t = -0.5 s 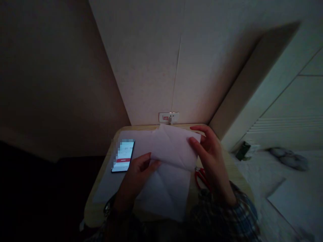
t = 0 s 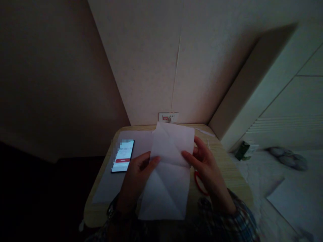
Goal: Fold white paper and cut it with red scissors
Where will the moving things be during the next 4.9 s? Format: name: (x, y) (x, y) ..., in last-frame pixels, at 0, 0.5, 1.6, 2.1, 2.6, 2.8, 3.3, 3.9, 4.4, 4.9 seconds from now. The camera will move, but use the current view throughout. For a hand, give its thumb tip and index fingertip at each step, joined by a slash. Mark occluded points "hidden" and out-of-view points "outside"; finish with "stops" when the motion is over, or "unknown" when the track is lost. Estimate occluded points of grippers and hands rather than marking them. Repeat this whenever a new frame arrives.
creased white paper sheet: (170, 168) (169, 163) (174, 160) (174, 161) (172, 160) (172, 160) (174, 177) (173, 172) (172, 171) (165, 174)
left hand: (161, 157)/(159, 166) (155, 153)/(156, 160) (151, 152)/(152, 149) (153, 154)/(153, 150) (152, 152)/(153, 149) (152, 151)/(152, 148) (155, 157)/(158, 158) (163, 159)/(164, 153) (168, 162)/(169, 159) (155, 159)/(155, 164)
right hand: (183, 151)/(185, 137) (185, 150)/(185, 139) (191, 152)/(191, 152) (191, 152)/(191, 150) (190, 151)/(191, 149) (191, 151)/(190, 148) (192, 152)/(191, 153) (187, 156)/(182, 152) (175, 160)/(176, 163) (189, 161)/(191, 165)

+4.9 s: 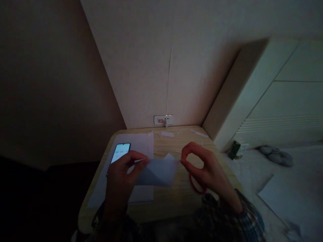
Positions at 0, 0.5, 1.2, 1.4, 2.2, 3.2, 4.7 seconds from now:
creased white paper sheet: (158, 172) (165, 167) (169, 173) (181, 169) (168, 168) (161, 170) (168, 176)
left hand: (149, 159)/(148, 163) (155, 158)/(156, 160) (155, 165)/(158, 167) (139, 159)/(141, 160) (161, 165)/(165, 166) (147, 154)/(146, 157) (143, 152)/(148, 146)
right hand: (180, 160)/(182, 162) (174, 156)/(177, 160) (180, 166)/(180, 169) (189, 160)/(190, 164) (172, 162)/(169, 161) (178, 157)/(179, 153) (181, 155)/(182, 158)

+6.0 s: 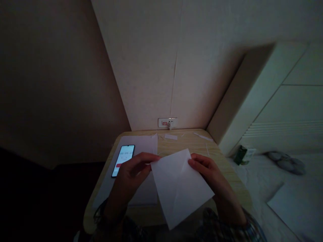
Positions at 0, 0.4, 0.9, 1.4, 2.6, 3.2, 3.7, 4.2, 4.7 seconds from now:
creased white paper sheet: (180, 186) (172, 193) (167, 175) (176, 172) (174, 168) (171, 167) (177, 170) (180, 187) (174, 185)
left hand: (153, 165)/(159, 161) (153, 162)/(157, 161) (155, 159)/(154, 159) (158, 161)/(157, 161) (159, 159)/(156, 156) (157, 158)/(155, 156) (160, 163)/(157, 158) (159, 161)/(162, 161) (159, 161)/(164, 165)
right hand: (187, 160)/(188, 166) (190, 155)/(181, 157) (197, 160)/(183, 155) (187, 160)/(183, 157) (187, 159)/(185, 158) (192, 160)/(190, 149) (192, 159)/(194, 143) (193, 160)/(187, 164) (180, 166)/(181, 170)

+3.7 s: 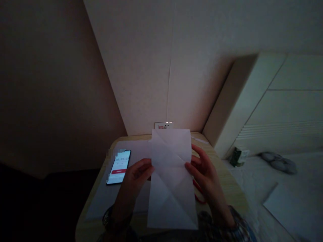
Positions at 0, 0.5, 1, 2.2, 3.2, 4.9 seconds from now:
creased white paper sheet: (172, 175) (174, 192) (170, 190) (165, 183) (150, 166) (155, 158)
left hand: (155, 168)/(152, 163) (154, 166)/(157, 166) (154, 166)/(159, 170) (154, 167)/(155, 166) (144, 160)/(144, 158) unknown
right hand: (186, 163)/(188, 147) (187, 164)/(182, 168) (175, 170)/(176, 174) (209, 157)/(209, 152) (157, 165)/(156, 166) (161, 171)/(167, 173)

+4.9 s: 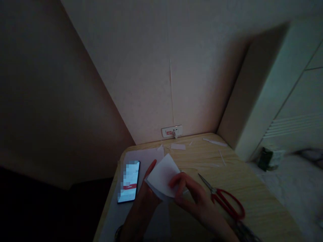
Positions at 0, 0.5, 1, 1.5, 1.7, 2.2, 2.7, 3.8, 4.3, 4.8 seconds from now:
creased white paper sheet: (164, 178) (162, 184) (163, 189) (169, 187) (172, 191) (175, 201) (174, 198) (183, 201) (181, 205) (182, 205)
right hand: (173, 197)/(180, 199) (178, 203)/(177, 203) (185, 211)/(173, 196) (186, 184)/(186, 188) (186, 183)/(186, 185) (188, 181)/(187, 182) (188, 180)/(188, 183) (192, 180)/(196, 187) (191, 181)/(196, 189) (192, 181)/(198, 189)

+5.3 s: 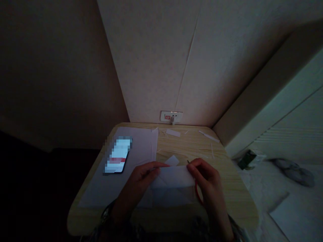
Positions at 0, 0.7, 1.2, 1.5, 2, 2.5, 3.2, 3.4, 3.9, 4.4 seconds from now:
creased white paper sheet: (173, 186) (173, 187) (172, 188) (172, 186) (170, 174) (172, 175) (172, 179) (173, 179) (175, 185) (170, 160)
left hand: (161, 168)/(169, 168) (164, 173)/(168, 175) (165, 174)/(166, 178) (163, 172)/(165, 175) (159, 165)/(160, 168) (161, 167)/(163, 170) (162, 167)/(164, 171) (164, 170)/(165, 174) (171, 181)/(172, 186) (166, 165)/(167, 161)
right hand: (187, 165)/(189, 173) (184, 166)/(186, 175) (181, 168)/(182, 176) (179, 168)/(178, 171) (183, 167)/(185, 157) (179, 171)/(180, 171) (184, 168)/(187, 177) (184, 167)/(187, 176) (182, 170)/(182, 171) (174, 175)/(167, 162)

